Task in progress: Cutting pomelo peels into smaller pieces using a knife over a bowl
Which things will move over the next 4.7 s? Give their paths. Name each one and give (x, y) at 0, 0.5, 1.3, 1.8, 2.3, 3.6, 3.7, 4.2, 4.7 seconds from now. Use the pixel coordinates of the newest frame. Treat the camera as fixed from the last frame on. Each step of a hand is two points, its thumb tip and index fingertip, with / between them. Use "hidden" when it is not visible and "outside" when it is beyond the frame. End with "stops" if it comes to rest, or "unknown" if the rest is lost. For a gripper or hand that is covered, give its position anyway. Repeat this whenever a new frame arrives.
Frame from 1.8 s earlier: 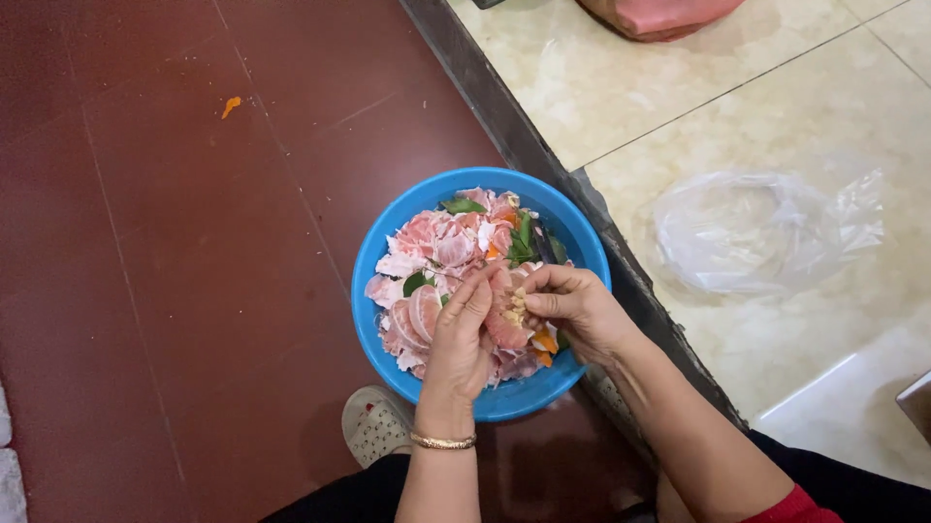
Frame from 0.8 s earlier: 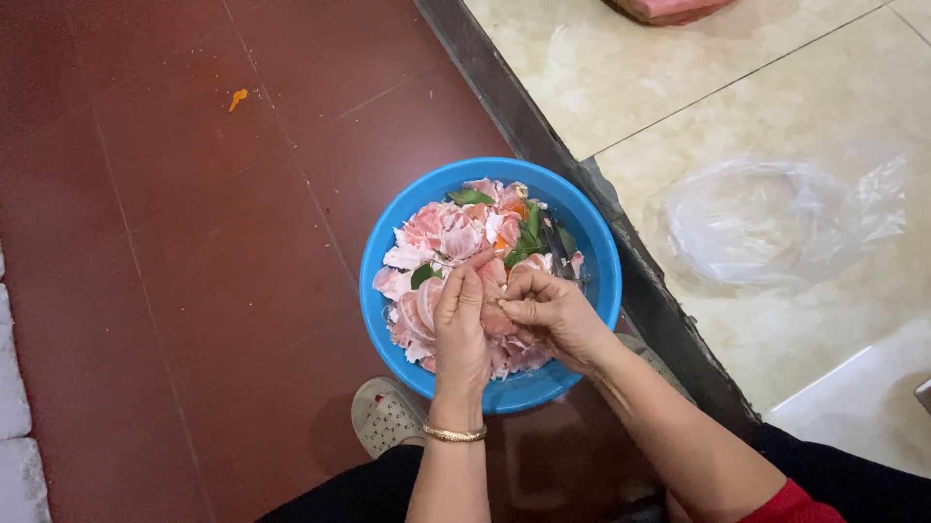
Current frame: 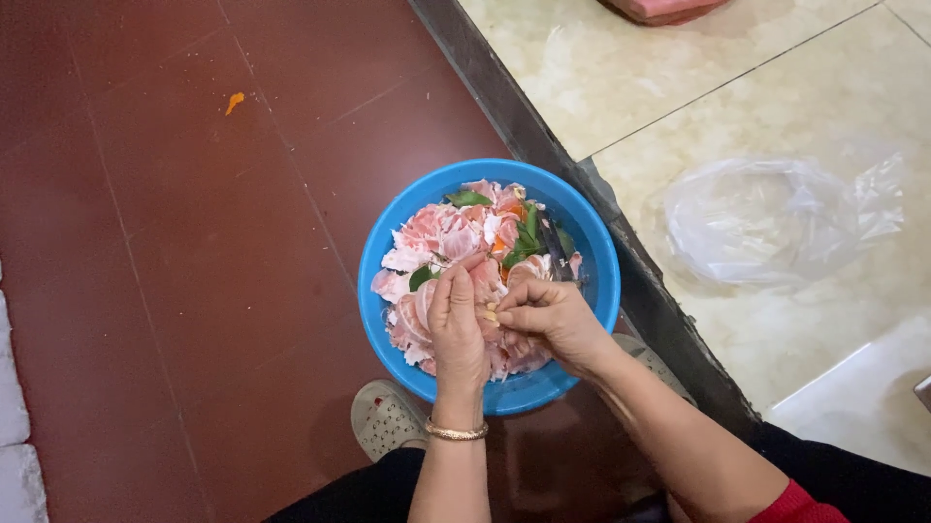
peeled pink pomelo segment: (486, 295) (486, 296) (491, 288) (493, 293) (483, 299) (469, 303) (466, 299) (439, 293) (434, 296)
dark-bladed knife with wooden handle: (557, 256) (557, 256) (557, 256) (557, 256) (557, 256) (569, 271) (566, 267) (446, 375) (435, 382)
left hand: (457, 267)/(474, 251) (460, 269)/(477, 253) (487, 274)/(477, 257) (465, 273)/(477, 255) (444, 275)/(462, 260) (433, 272)/(467, 267) (429, 272)/(464, 266) (399, 275)/(439, 273) (394, 278)/(427, 279)
right hand: (497, 317)/(496, 309) (495, 320)/(493, 307) (502, 314)/(498, 307) (515, 306)/(515, 306) (505, 320)/(508, 309) (573, 292)/(587, 246) (581, 292)/(585, 241) (514, 376)/(502, 322) (508, 383)/(496, 331)

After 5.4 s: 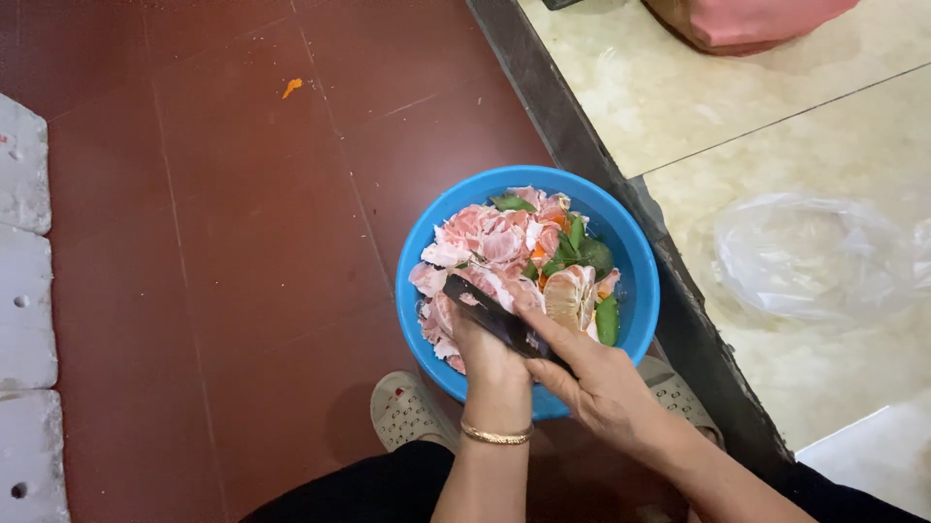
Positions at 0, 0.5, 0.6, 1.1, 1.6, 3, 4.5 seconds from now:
peeled pink pomelo segment: (492, 289) (523, 301) (518, 300) (510, 285) (515, 284) (525, 277) (544, 316)
dark-bladed knife with wooden handle: (524, 340) (584, 273) (612, 255) (552, 346) (538, 332) (560, 341) (638, 344)
left hand: (472, 268)/(497, 276) (488, 257)/(508, 246) (487, 258)/(511, 262) (464, 266)/(494, 250) (496, 278)/(505, 265) (483, 270)/(502, 241) (515, 301)/(542, 266)
right hand: (535, 366)/(525, 305) (598, 301)/(574, 255) (626, 288)/(600, 249) (561, 377)/(557, 301) (544, 363)/(534, 294) (563, 370)/(551, 297) (643, 344)/(598, 273)

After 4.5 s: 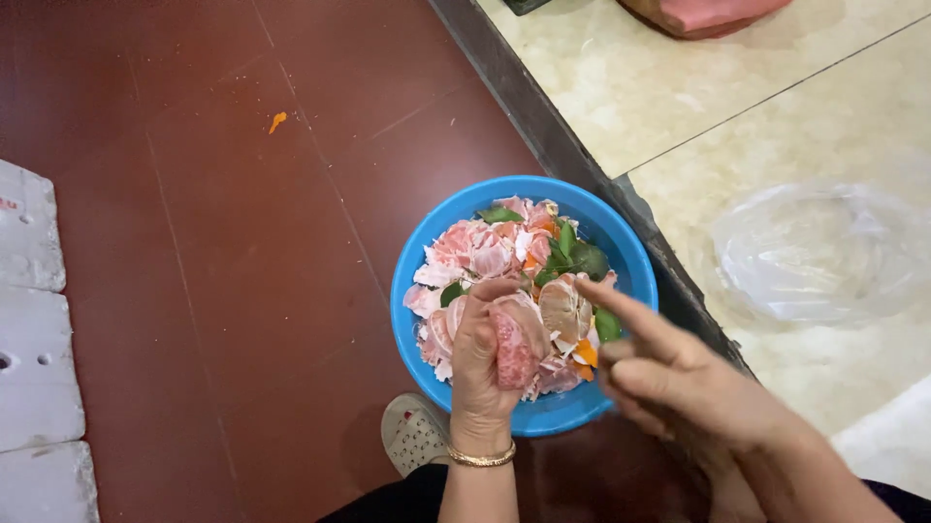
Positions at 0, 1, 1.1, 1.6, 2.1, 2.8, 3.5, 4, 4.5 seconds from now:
peeled pink pomelo segment: (512, 346) (500, 312) (505, 325) (550, 318) outside (840, 214) (848, 234) stops
dark-bladed knife with wooden handle: (614, 363) (548, 361) (556, 382) (561, 374) (553, 375) (551, 378) (544, 372) (544, 372) (529, 360)
left hand: (486, 329)/(517, 286) (456, 286)/(489, 267) (461, 282)/(490, 258) (488, 280)/(523, 257) (525, 288)/(530, 272) (555, 297)/(554, 284) (445, 300)/(442, 283) (370, 328)/(348, 314) (487, 278)/(486, 264)
right hand: (617, 364)/(573, 288) (558, 322)/(549, 291) (551, 321)/(547, 304) (563, 308)/(552, 290) outside (862, 224)/(849, 224) (618, 276)/(617, 269) (632, 291)/(632, 290) (559, 401)/(531, 339)

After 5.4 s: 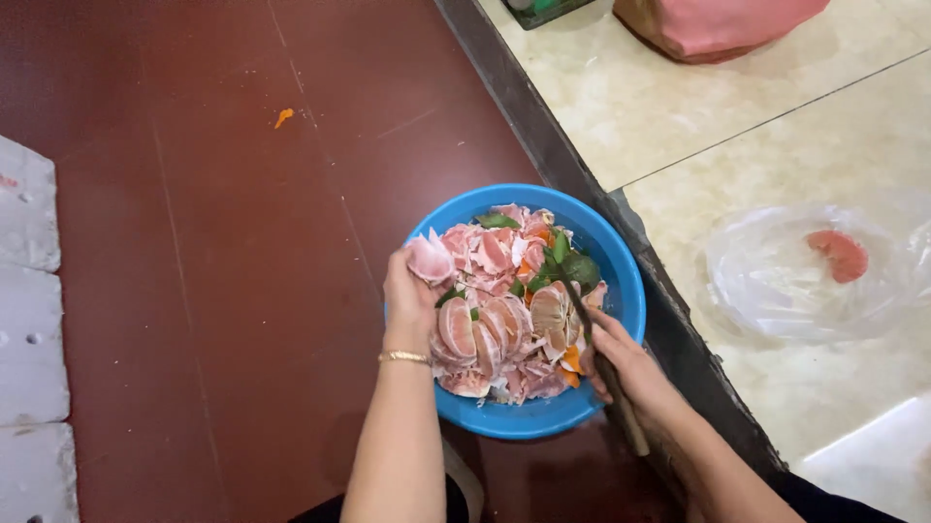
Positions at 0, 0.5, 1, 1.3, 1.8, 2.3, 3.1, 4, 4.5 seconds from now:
dark-bladed knife with wooden handle: (596, 349) (587, 393) (549, 380) (550, 375) (550, 365) (538, 334) (600, 365) (538, 347) (605, 334)
pomelo segment with pale membrane: (429, 259) (480, 309) (486, 304) (498, 308) (522, 309) (540, 323) (530, 330) (527, 328) (533, 348)
left hand: (412, 248)/(423, 244) (456, 282)/(468, 299) (459, 277)/(476, 288) (475, 280)/(480, 305) (499, 280)/(508, 293) (526, 293)/(530, 311) (514, 284)/(522, 303) (524, 294)/(531, 303) (534, 303)/(550, 299)
right hand: (591, 328)/(582, 302) (575, 366)/(557, 323) (554, 400)/(549, 336) (560, 397)/(559, 329) (561, 386)/(565, 312) (558, 360)/(566, 284) (593, 350)/(590, 279) (552, 371)/(541, 306) (616, 315)/(568, 290)

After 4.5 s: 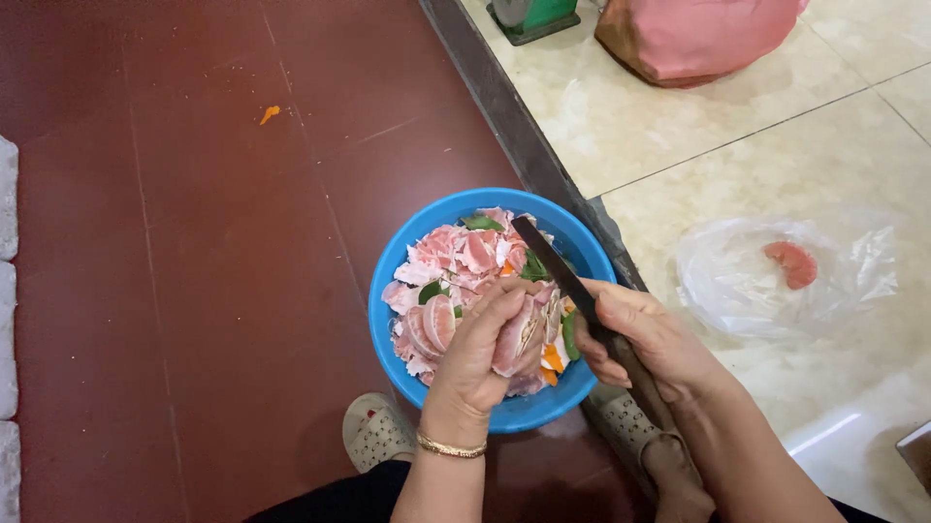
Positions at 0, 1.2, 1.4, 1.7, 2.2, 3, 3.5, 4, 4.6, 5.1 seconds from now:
dark-bladed knife with wooden handle: (591, 311) (567, 283) (559, 261) stops
pomelo segment with pale membrane: (519, 334) (472, 298) (479, 297) (491, 299) (501, 307) (525, 299) (517, 297) (504, 307) (512, 312) (453, 300)
thin pale pink membrane piece: hidden hidden hidden hidden hidden hidden hidden (533, 304) (546, 297) (547, 284)
left hand: (521, 291)/(536, 288) (445, 267)/(481, 278) (452, 266)/(488, 285) (465, 269)/(489, 277) (475, 274)/(500, 271) (505, 274)/(518, 250) (519, 278)/(525, 258) (473, 282)/(494, 265) (509, 274)/(515, 271) (437, 266)/(464, 262)
right hand: (598, 300)/(554, 278) (557, 301)/(574, 270) (547, 290)/(541, 285) (506, 308)/(501, 303) (519, 306)/(509, 307) (548, 294)/(536, 298) (537, 296)/(528, 301) (548, 301)/(539, 314) (550, 299)/(553, 301) (550, 313)/(559, 313)

